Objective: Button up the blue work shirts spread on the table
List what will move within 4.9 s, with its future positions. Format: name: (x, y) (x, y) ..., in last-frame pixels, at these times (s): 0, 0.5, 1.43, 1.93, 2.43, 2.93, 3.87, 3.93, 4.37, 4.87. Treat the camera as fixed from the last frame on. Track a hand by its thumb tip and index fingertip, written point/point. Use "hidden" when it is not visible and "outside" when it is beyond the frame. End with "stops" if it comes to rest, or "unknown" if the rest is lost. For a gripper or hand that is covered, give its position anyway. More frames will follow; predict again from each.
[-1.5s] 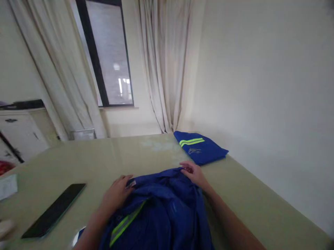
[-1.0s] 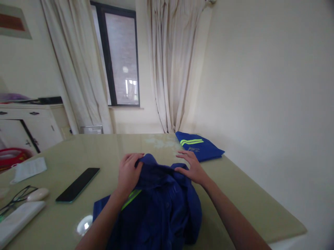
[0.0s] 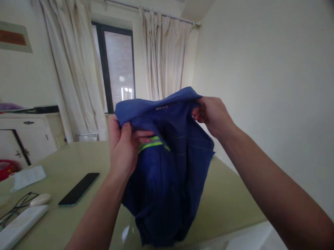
blue short-sleeved work shirt: (167, 165) (161, 177) (155, 172) (153, 173) (169, 195) (150, 186) (143, 178) (143, 178) (145, 179) (150, 178)
left hand: (130, 119)/(129, 113) (146, 176)/(146, 169) (130, 173)/(127, 166) (122, 182)/(123, 176) unknown
right hand: (194, 99)/(194, 105) (178, 150)/(178, 145) (184, 173)/(184, 158) (190, 182)/(182, 179) (210, 184)/(203, 180) (167, 179)/(162, 174) (163, 177)/(158, 173) (165, 171)/(163, 167) (169, 160)/(163, 164) (180, 155)/(181, 150)

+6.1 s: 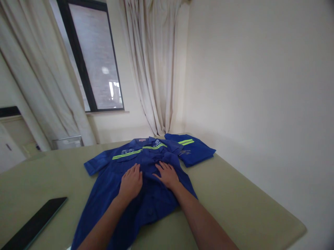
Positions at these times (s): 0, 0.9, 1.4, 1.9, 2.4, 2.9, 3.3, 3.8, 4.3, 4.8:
left hand: (141, 174)/(142, 168) (153, 212)/(155, 200) (146, 206)/(150, 206) (148, 199)/(149, 199) (146, 199)/(149, 201) (146, 195)/(151, 196) (145, 194)/(152, 189) (145, 197)/(149, 195) (142, 199)/(150, 193) (151, 193)/(153, 192)
right hand: (153, 174)/(154, 166) (161, 188)/(159, 188) (165, 178)/(163, 180) (153, 193)/(151, 193) (154, 195)/(151, 195) (155, 195)/(151, 195) (160, 195)/(153, 194) (157, 195)/(150, 193) (152, 194)/(148, 192) (153, 194)/(151, 193)

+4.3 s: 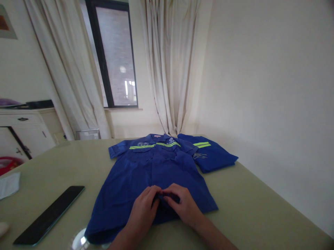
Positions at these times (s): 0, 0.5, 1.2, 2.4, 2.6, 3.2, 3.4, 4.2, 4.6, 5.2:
left hand: (154, 201)/(162, 196) (164, 196)/(166, 196) (163, 193)/(160, 191) (163, 192)/(155, 192) (164, 194)/(159, 193) (166, 203)/(162, 196) (165, 208)/(166, 204) (162, 207)/(165, 200) (164, 209)/(165, 202) (164, 209)/(165, 203)
right hand: (165, 197)/(161, 195) (165, 198)/(163, 196) (166, 198)/(162, 198) (164, 205)/(164, 199) (161, 205)/(165, 199) (166, 206)/(165, 205) (167, 207)/(165, 204) (166, 205)/(165, 203) stops

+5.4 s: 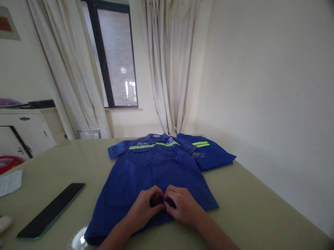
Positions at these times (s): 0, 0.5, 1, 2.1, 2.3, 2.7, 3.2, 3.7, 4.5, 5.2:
blue short-sleeved work shirt: (154, 176) (154, 176) (153, 173) (153, 176) (154, 177) (154, 178) (155, 179) (157, 182) (158, 184) (159, 185)
left hand: (162, 207)/(163, 201) (160, 204)/(161, 200) (160, 202)/(162, 198) (161, 205)/(163, 197) (161, 207)/(164, 199) (166, 205)/(165, 210) (154, 204)/(163, 197) (155, 196)/(164, 190) (162, 203)/(164, 200) (160, 197)/(163, 198)
right hand: (167, 204)/(164, 203) (165, 200)/(164, 201) (166, 199)/(164, 199) (168, 202)/(165, 201) (168, 201)/(166, 201) (165, 188)/(165, 195) (158, 209)/(163, 202) (162, 204)/(162, 202) (169, 200)/(168, 197) (166, 192)/(166, 192)

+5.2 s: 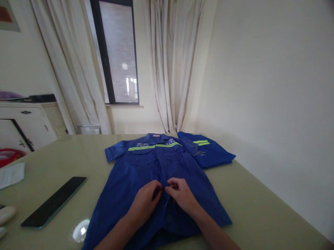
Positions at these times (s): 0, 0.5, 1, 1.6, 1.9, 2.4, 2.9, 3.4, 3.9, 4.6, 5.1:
blue short-sleeved work shirt: (158, 181) (158, 181) (158, 181) (159, 180) (158, 181) (158, 181) (158, 182) (158, 183) (158, 184) (160, 194) (159, 194)
left hand: (159, 192)/(162, 193) (160, 191)/(162, 192) (160, 191)/(165, 189) (160, 188)/(165, 187) (159, 189)/(163, 190) (161, 187)/(162, 186) (162, 184)/(159, 183) (162, 184)/(159, 183) (160, 211)/(159, 181) (151, 188)/(162, 182) (158, 185)/(159, 188)

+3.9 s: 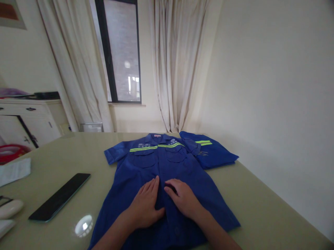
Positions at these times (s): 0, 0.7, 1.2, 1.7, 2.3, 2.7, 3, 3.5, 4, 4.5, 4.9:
blue short-sleeved work shirt: (161, 183) (162, 193) (162, 193) (162, 193) (162, 194) (162, 193) (163, 193) (163, 195) (161, 204) (160, 206) (161, 201)
left hand: (162, 210)/(162, 180) (154, 186)/(164, 180) (160, 184)/(162, 187) (160, 182)/(163, 184) (161, 186)/(166, 186) (159, 185)/(165, 182) (164, 184)/(165, 183) (162, 184)/(162, 189) (156, 192)/(157, 178) (155, 180)/(155, 182) (155, 181)/(157, 183)

